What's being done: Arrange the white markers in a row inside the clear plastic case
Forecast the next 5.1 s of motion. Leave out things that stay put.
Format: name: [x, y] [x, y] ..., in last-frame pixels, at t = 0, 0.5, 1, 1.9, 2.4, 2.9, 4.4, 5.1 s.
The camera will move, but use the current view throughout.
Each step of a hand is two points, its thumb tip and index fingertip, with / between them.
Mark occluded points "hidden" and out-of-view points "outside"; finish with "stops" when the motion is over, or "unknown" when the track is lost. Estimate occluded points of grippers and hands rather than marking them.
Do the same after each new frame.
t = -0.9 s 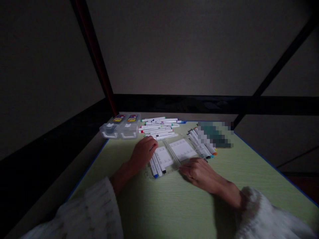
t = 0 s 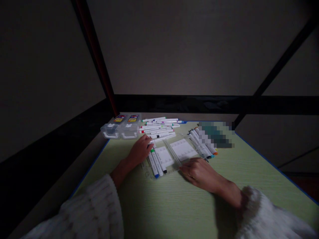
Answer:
white marker with yellow ends: [162, 138] [161, 139] [159, 140] [157, 140] [157, 135] [160, 136] [166, 150] [165, 151]
left hand: [153, 144]/[155, 142] [151, 144]/[152, 142] [150, 143]/[150, 142] [148, 143]/[149, 143] [147, 136]/[149, 137] [147, 132]/[148, 133] [153, 137]/[153, 143] [152, 137]/[153, 143]
right hand: [181, 170]/[186, 177] [181, 170]/[186, 177] [182, 170]/[187, 177] [182, 170]/[187, 177] [182, 170]/[187, 177] [182, 169]/[186, 176] [179, 175]/[172, 166] [183, 166]/[178, 162]

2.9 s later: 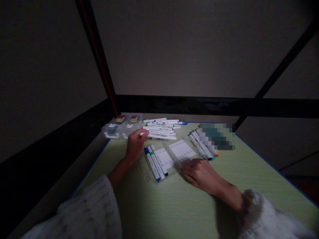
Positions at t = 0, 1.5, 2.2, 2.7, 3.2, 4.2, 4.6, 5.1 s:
white marker with yellow ends: [160, 137] [166, 151] [166, 152] [166, 151] [166, 152] stops
left hand: [147, 132]/[149, 134] [153, 137]/[154, 144] [153, 137]/[154, 144] [153, 136]/[154, 143] [153, 137]/[155, 143] [155, 137]/[154, 138] [157, 138]/[152, 136] [156, 140]/[150, 138]
right hand: [183, 170]/[187, 177] [180, 176]/[173, 167] [183, 168]/[178, 163] [181, 167]/[174, 158] [180, 169]/[175, 161] [179, 171]/[172, 159] [179, 171]/[172, 160] [179, 172]/[171, 163]

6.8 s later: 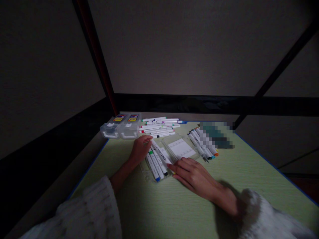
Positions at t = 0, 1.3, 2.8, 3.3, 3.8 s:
white marker with yellow ends: [161, 154] [161, 156] [162, 155] [162, 152] [165, 147]
right hand: [174, 176]/[167, 167] [172, 177]/[165, 166] [173, 177]/[165, 166] [176, 174]/[167, 163] [181, 169]/[170, 157]

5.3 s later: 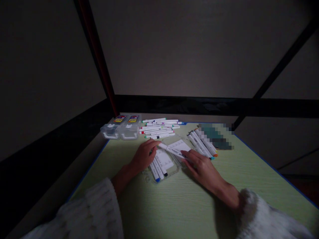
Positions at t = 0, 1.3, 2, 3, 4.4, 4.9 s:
white marker with yellow ends: [174, 151] [179, 146] [192, 139] [198, 140] [198, 143] [198, 144]
right hand: [184, 160]/[179, 154] [189, 156]/[181, 147] [200, 147]/[195, 139] [205, 148]/[201, 142] [204, 150]/[202, 144] [203, 149]/[200, 144]

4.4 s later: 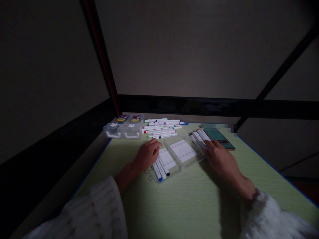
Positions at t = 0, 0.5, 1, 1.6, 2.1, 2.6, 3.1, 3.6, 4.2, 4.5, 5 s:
left hand: [158, 148]/[163, 148] [158, 148]/[163, 148] [158, 148]/[163, 148] [156, 146]/[161, 146] [161, 149]/[162, 141] [162, 149]/[161, 139] [160, 149]/[159, 140] [160, 149]/[160, 142] stops
right hand: [207, 150]/[205, 144] [206, 150]/[203, 144] [195, 155]/[190, 151] [190, 160]/[186, 160] [189, 161]/[186, 161] [190, 161]/[185, 162] [190, 162]/[186, 163] stops

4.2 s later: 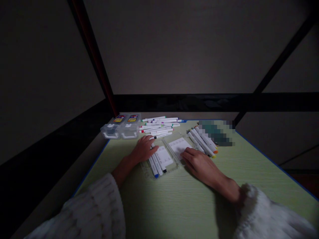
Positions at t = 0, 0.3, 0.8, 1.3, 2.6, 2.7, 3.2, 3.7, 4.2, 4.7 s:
white marker with black band: [159, 136] [158, 136] [159, 135] [158, 134] [157, 132] [157, 132] [158, 133] [161, 137] [164, 139] [166, 141]
left hand: [157, 147]/[157, 142] [157, 147]/[157, 142] [157, 147]/[156, 142] [153, 142]/[156, 139] [148, 135]/[151, 135] [149, 135]/[151, 135] [150, 136]/[151, 134] [153, 138]/[152, 137] [155, 140]/[154, 139] [157, 142]/[155, 141]
right hand: [188, 161]/[184, 162] [187, 160]/[185, 162] [188, 160]/[184, 162] [187, 160]/[184, 162] [188, 160]/[184, 162] [187, 159]/[185, 162] [187, 158]/[180, 154] [188, 157]/[181, 143] [188, 157]/[180, 143] [188, 158]/[180, 148]

